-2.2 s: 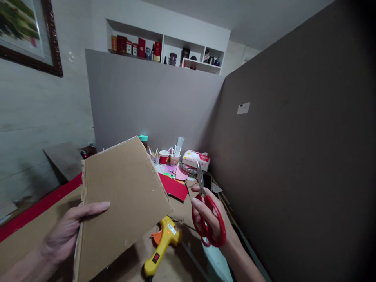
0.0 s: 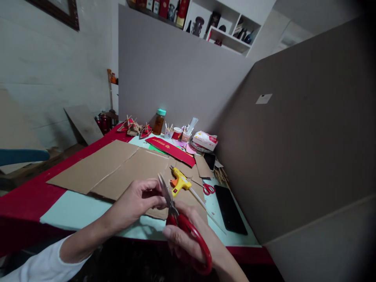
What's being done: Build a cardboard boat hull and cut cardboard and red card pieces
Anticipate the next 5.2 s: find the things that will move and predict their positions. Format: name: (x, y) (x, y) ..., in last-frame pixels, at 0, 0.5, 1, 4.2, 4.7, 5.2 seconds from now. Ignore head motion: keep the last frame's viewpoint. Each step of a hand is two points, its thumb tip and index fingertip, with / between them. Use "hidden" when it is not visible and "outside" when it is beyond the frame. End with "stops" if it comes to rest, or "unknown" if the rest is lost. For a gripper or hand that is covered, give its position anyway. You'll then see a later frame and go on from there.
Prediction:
cardboard sheet, red with gold logo on one side and brown on the other: (130, 175) (130, 175) (135, 179) (172, 112) (176, 117) (180, 120)
large red-handled scissors: (176, 217) (227, 229) hidden (196, 165) (198, 166) (199, 166)
left hand: (167, 200)/(167, 203) (188, 279)/(200, 272) (130, 208)/(142, 183) (188, 131)/(179, 125) (190, 135)/(182, 128) (193, 141)/(185, 133)
right hand: (160, 234)/(158, 211) (220, 239)/(206, 217) unknown

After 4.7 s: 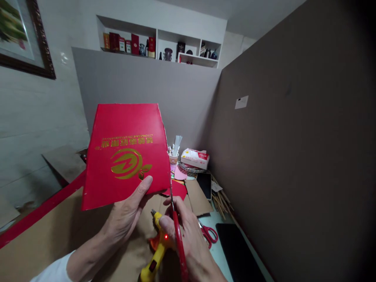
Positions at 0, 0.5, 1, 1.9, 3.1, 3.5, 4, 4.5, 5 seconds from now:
cardboard sheet, red with gold logo on one side and brown on the other: (128, 155) (133, 157) (135, 164) (137, 168) (123, 181) (114, 191) (120, 202) (118, 199) (116, 196)
large red-handled scissors: (176, 219) (178, 218) (179, 215) (180, 217) (175, 223) (169, 228) (170, 228) (172, 228) (174, 226)
left hand: (153, 175)/(146, 163) (159, 182)/(152, 169) (160, 182)/(157, 180) (164, 190)/(163, 190) (90, 176)/(107, 169) (104, 192)/(106, 174) (109, 196)/(113, 178) (110, 196)/(112, 178) (110, 197)/(109, 176)
right hand: (161, 215)/(162, 208) (163, 211)/(168, 216) (163, 210)/(170, 224) (165, 207)/(162, 215) (159, 216)/(167, 233) (150, 227)/(155, 230) unknown

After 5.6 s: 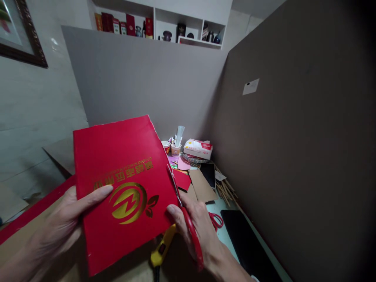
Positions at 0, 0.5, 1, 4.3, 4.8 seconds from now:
cardboard sheet, red with gold logo on one side and brown on the other: (125, 190) (130, 192) (127, 190) (145, 204) (149, 206)
large red-handled scissors: (184, 211) (190, 211) (188, 210) (199, 205) (199, 203)
left hand: (115, 187)/(111, 167) (124, 192)/(116, 168) (124, 195)/(113, 169) (137, 220)/(122, 188) (141, 220)/(121, 188)
right hand: (168, 204)/(168, 212) (168, 205)/(167, 187) (169, 201)/(176, 213) (179, 192)/(188, 206) (179, 189)/(186, 203)

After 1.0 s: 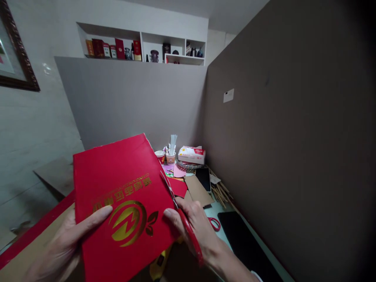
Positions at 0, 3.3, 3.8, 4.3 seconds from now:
cardboard sheet, red with gold logo on one side and brown on the other: (122, 204) (141, 216) (145, 217) (147, 222)
large red-handled scissors: (182, 215) (191, 209) (191, 207) (199, 197)
left hand: (118, 208)/(108, 185) (132, 231)/(118, 202) (137, 231)/(117, 203) (131, 233)/(119, 205)
right hand: (163, 209)/(171, 221) (170, 198)/(181, 212) (171, 196)/(179, 209) (183, 185)/(186, 201)

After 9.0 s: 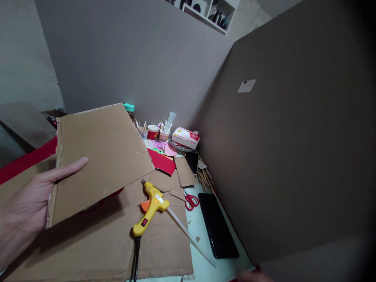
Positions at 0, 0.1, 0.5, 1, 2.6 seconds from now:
cardboard sheet, red with gold logo on one side and brown on the other: (99, 161) (99, 160) (100, 164) (96, 160) (105, 165)
small brown cardboard strip: (184, 172) (184, 172) (184, 172) (172, 167) (161, 157)
smartphone in a white case: (192, 162) (192, 162) (192, 162) (192, 162) (201, 160)
left hand: (88, 170)/(99, 161) (88, 170)/(98, 160) (93, 173)/(100, 162) (90, 169)/(97, 159) (98, 173)/(104, 165)

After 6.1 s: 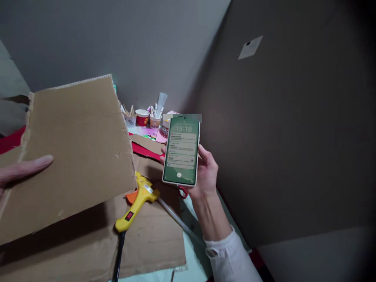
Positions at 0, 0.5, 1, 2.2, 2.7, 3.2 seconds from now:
cardboard sheet, red with gold logo on one side and brown on the other: hidden (84, 157) (82, 157) (109, 174) (32, 141) (19, 146)
large red-handled scissors: hidden hidden hidden hidden (138, 160) (126, 187)
smartphone in a white case: (182, 150) (187, 149) hidden (169, 150) stops
right hand: (198, 146)/(181, 138) (193, 138)/(186, 139) unknown

